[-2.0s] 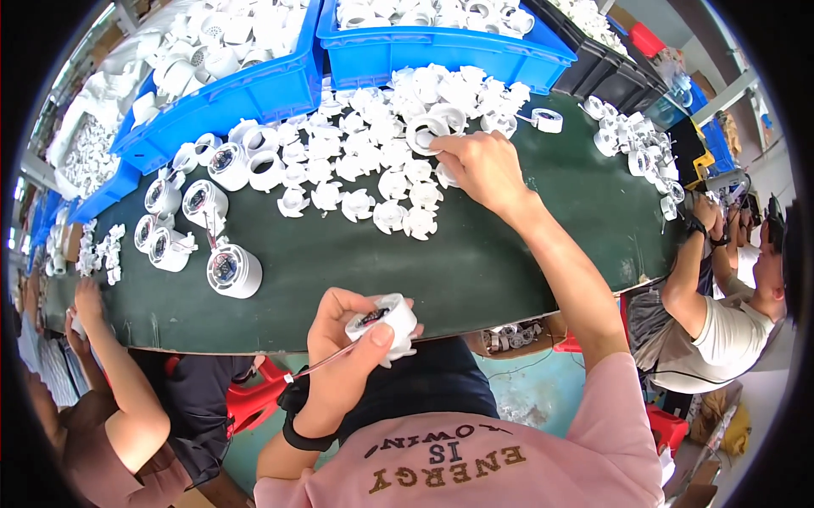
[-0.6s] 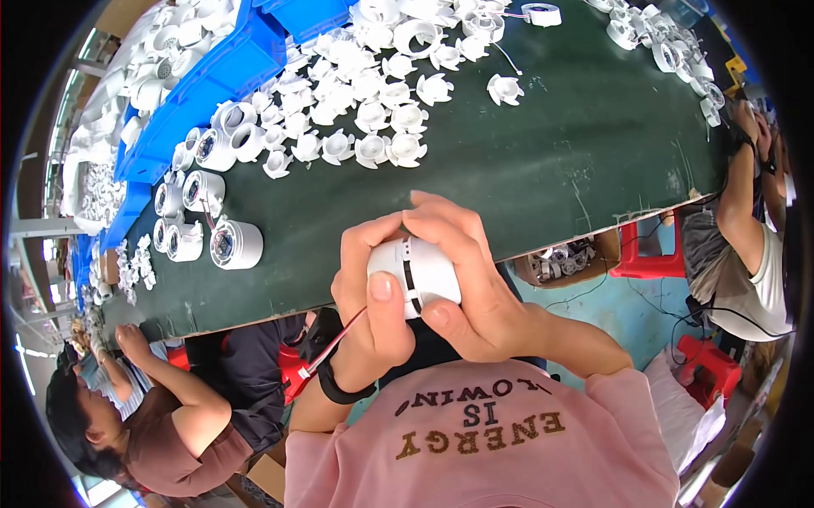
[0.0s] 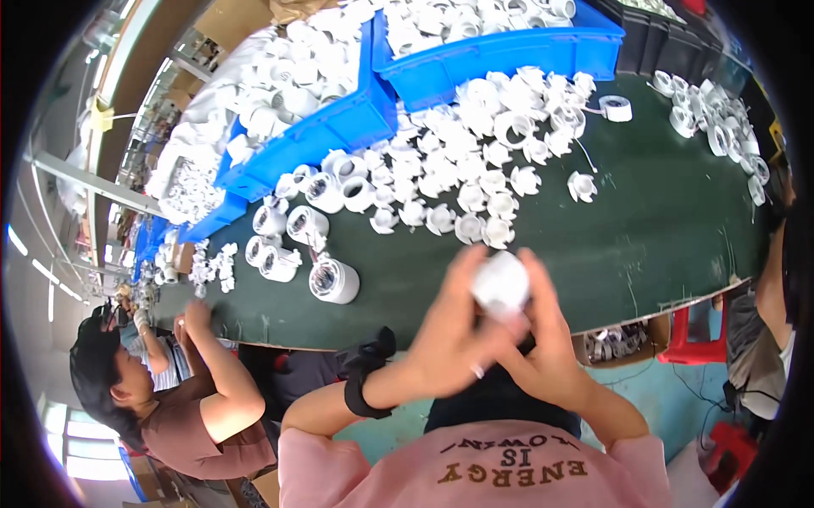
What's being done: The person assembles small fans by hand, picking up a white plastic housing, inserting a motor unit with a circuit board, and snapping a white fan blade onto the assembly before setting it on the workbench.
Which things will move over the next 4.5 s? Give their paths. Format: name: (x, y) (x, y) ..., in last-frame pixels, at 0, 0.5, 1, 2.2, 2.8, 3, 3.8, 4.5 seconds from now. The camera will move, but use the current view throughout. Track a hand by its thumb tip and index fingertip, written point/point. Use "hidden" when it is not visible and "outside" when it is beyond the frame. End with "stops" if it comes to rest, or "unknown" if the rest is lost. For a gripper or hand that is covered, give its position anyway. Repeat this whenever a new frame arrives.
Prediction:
wired motor unit with fan blade: (501, 295) (575, 274) (575, 273) (521, 342) (521, 336) (492, 322) (325, 262) (325, 262)
white inner ring housing: (501, 272) (573, 305) (570, 310) hidden hidden hidden hidden hidden
white outer fan housing: hidden (256, 120) (282, 91) (488, 335) (492, 331) (467, 314) (338, 267) (338, 267)
wired motor unit: (616, 108) (616, 108) (616, 108) (616, 108) (616, 108) (616, 108) (605, 158) (580, 170)
left hand: (505, 323)/(487, 254) (272, 125)/(232, 126) (294, 114)/(262, 94) (457, 315)/(492, 290) (506, 359)/(491, 287) (484, 323)/(456, 270) (332, 284)/(319, 271) (416, 311)/(408, 282)
right hand: (492, 336)/(522, 257) (550, 311)/(591, 258) (537, 328)/(582, 271) (500, 378)/(527, 308) (496, 371)/(521, 300) (504, 348)/(514, 276) (607, 167)/(603, 139) (583, 183)/(573, 147)

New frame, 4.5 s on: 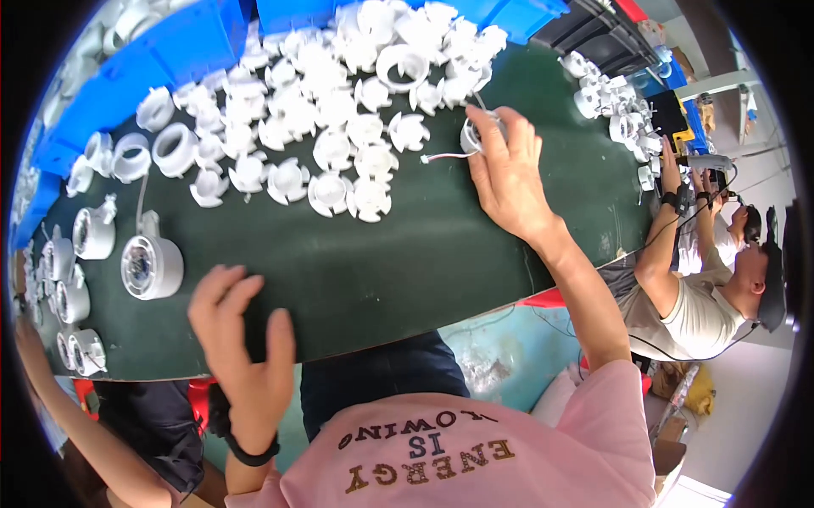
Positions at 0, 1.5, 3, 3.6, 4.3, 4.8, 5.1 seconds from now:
wired motor unit: (482, 135) (345, 344) (345, 332) (389, 271) (511, 254) (481, 270) (429, 310)
white inner ring housing: (402, 66) (396, 349) (374, 332) (416, 238) (491, 253) (450, 277) hidden
white outer fan housing: hidden hidden hidden hidden (143, 33) (366, 286) (401, 328)
left hand: (273, 316)/(259, 281) (345, 338)/(347, 298) (310, 299)/(342, 285) (319, 248)/(410, 289) (171, 34)/(150, 42) (367, 323)/(361, 192) (362, 295)/(373, 263)
right hand: (480, 148)/(477, 108) (388, 371)/(392, 296) (372, 350)/(369, 287) (406, 295)/(418, 206) (525, 277)/(476, 216) (488, 320)/(453, 207) (426, 362)/(425, 269)

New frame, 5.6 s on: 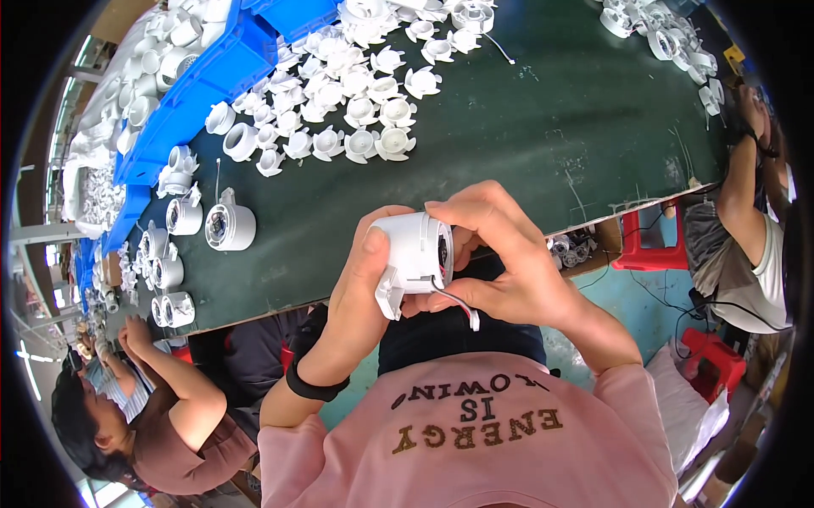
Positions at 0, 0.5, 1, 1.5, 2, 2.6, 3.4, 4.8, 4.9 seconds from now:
wired motor unit: (439, 251) (367, 234) (245, 253) (216, 236) stops
white outer fan housing: (404, 253) (338, 220) (238, 250) (232, 237) stops
wired motor unit: (472, 15) (472, 15) (485, 30) (533, 37) (531, 69) (576, 61) (563, 70) (327, 232) (346, 236)
white fan blade: hidden hidden hidden hidden (491, 78) (491, 78) (491, 78) (355, 258) (380, 261)
white inner ring housing: hidden hidden hidden hidden hidden hidden hidden (399, 16) outside
left hand: (370, 220)/(411, 210) (372, 244)/(339, 202) (243, 250)/(240, 237) (295, 274)/(276, 257) (418, 215)/(416, 181) (549, 67)/(534, 75) (486, 23)/(476, 18) (304, 225)/(343, 195) (296, 232)/(350, 213)
right hand: (435, 302)/(432, 214) (412, 256)/(389, 194) (500, 48)/(481, 24) (523, 30)/(515, 20) (528, 75)/(545, 66) (593, 62)/(573, 43) (569, 74)/(560, 49) (385, 42)/(398, 21) (409, 14)/(419, 2)

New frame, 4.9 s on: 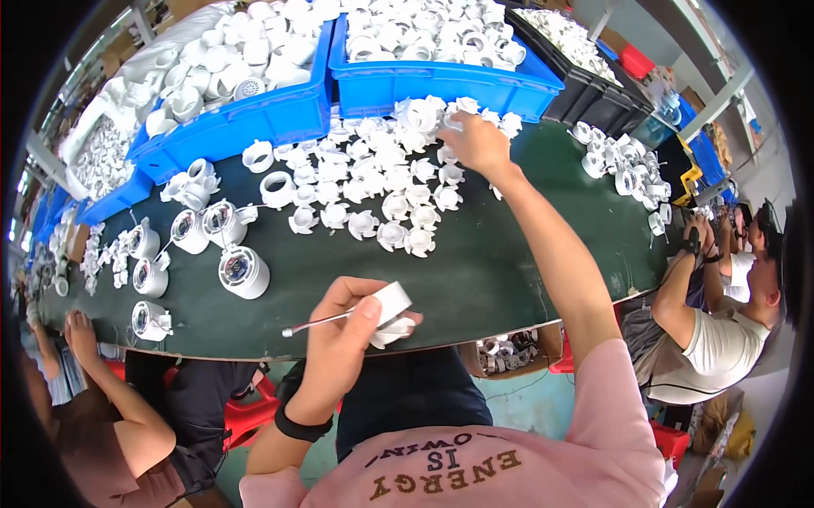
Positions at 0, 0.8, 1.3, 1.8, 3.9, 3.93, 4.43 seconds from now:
wired motor unit: (387, 304) (385, 317) (411, 334) (409, 315) (444, 266) (440, 285) (469, 308)
white inner ring housing: (454, 124) (430, 318) (439, 331) (433, 316) (418, 265) (411, 285) hidden
white outer fan housing: hidden hidden hidden hidden (331, 169) (342, 184) (417, 289)
left hand: (353, 290)/(381, 288) (382, 296)/(393, 289) (407, 324)/(410, 300) (408, 300)/(414, 282) (336, 178)/(342, 132) (356, 204)/(358, 152) (430, 259)/(417, 239)
right hand: (440, 135)/(448, 125) (429, 316)/(424, 296) (430, 346)/(428, 302) (426, 320)/(424, 286) (439, 287)/(433, 226) (431, 315)/(422, 249) (445, 344)/(477, 273)

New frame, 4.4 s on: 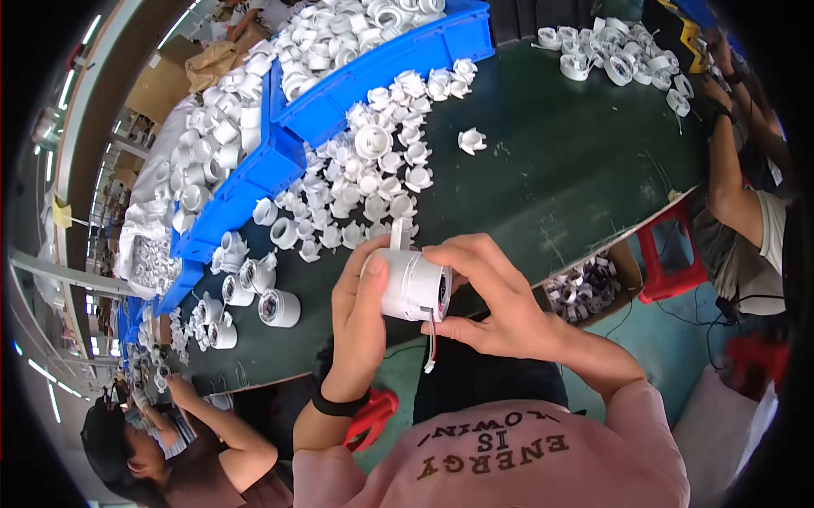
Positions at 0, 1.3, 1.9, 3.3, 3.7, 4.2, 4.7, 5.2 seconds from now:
wired motor unit: (435, 291) (422, 297) (301, 335) (268, 296) stops
white outer fan housing: (398, 282) (400, 289) (298, 332) (281, 298) stops
wired motor unit: hidden hidden hidden (519, 184) (444, 162) (488, 178) (512, 175) (513, 178)
bunch of wired motor units: (591, 53) (591, 53) (601, 63) (480, 106) stops
left hand: (377, 257)/(387, 236) (421, 312)/(396, 261) (289, 333)/(297, 324) (296, 338)/(274, 318) (364, 311)/(348, 292) (372, 313)/(359, 296) (373, 313)/(362, 296) (367, 317)/(361, 299)
right hand: (431, 329)/(429, 254) (419, 332)/(426, 275) (605, 42)/(620, 28) (522, 204)/(504, 169) (447, 170)/(435, 143) (492, 185)/(477, 155) (519, 183)/(506, 152) (519, 186)/(507, 154)

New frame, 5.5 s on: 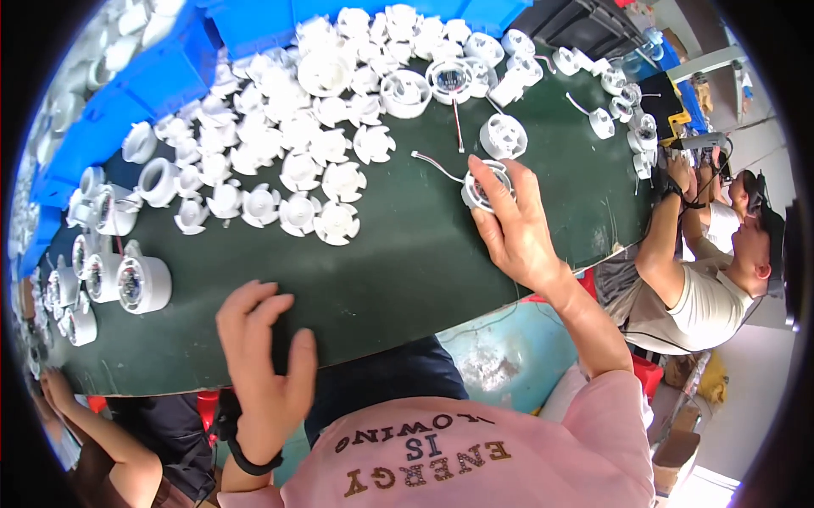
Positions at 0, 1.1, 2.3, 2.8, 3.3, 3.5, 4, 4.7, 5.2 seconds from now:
wired motor unit: (487, 185) (267, 327) (314, 385) (317, 223) (405, 319) (441, 290) (425, 326) (391, 344) (400, 317)
white fan blade: (448, 206) (322, 284) hidden hidden hidden hidden hidden hidden hidden
white inner ring housing: hidden (341, 324) (353, 382) (362, 236) (440, 316) (419, 308) (375, 359) hidden hidden
white outer fan housing: hidden hidden hidden hidden (158, 46) (154, 32) (312, 291) (353, 347) (362, 311)
left hand: (292, 336)/(286, 301) (219, 325)/(253, 258) (312, 381)/(324, 318) (268, 181)/(255, 95) (159, 44)/(151, 44) (134, 48)/(144, 20) (349, 367)/(318, 216) (321, 298)/(352, 303) (357, 322)/(352, 278)
right hand: (485, 204)/(480, 162) (335, 358)/(339, 297) (346, 430)/(318, 324) (371, 268)/(347, 176) (460, 317)/(401, 267) (439, 339)/(399, 264) (397, 383)/(447, 344) (395, 382)/(400, 324) (385, 363)/(410, 289)

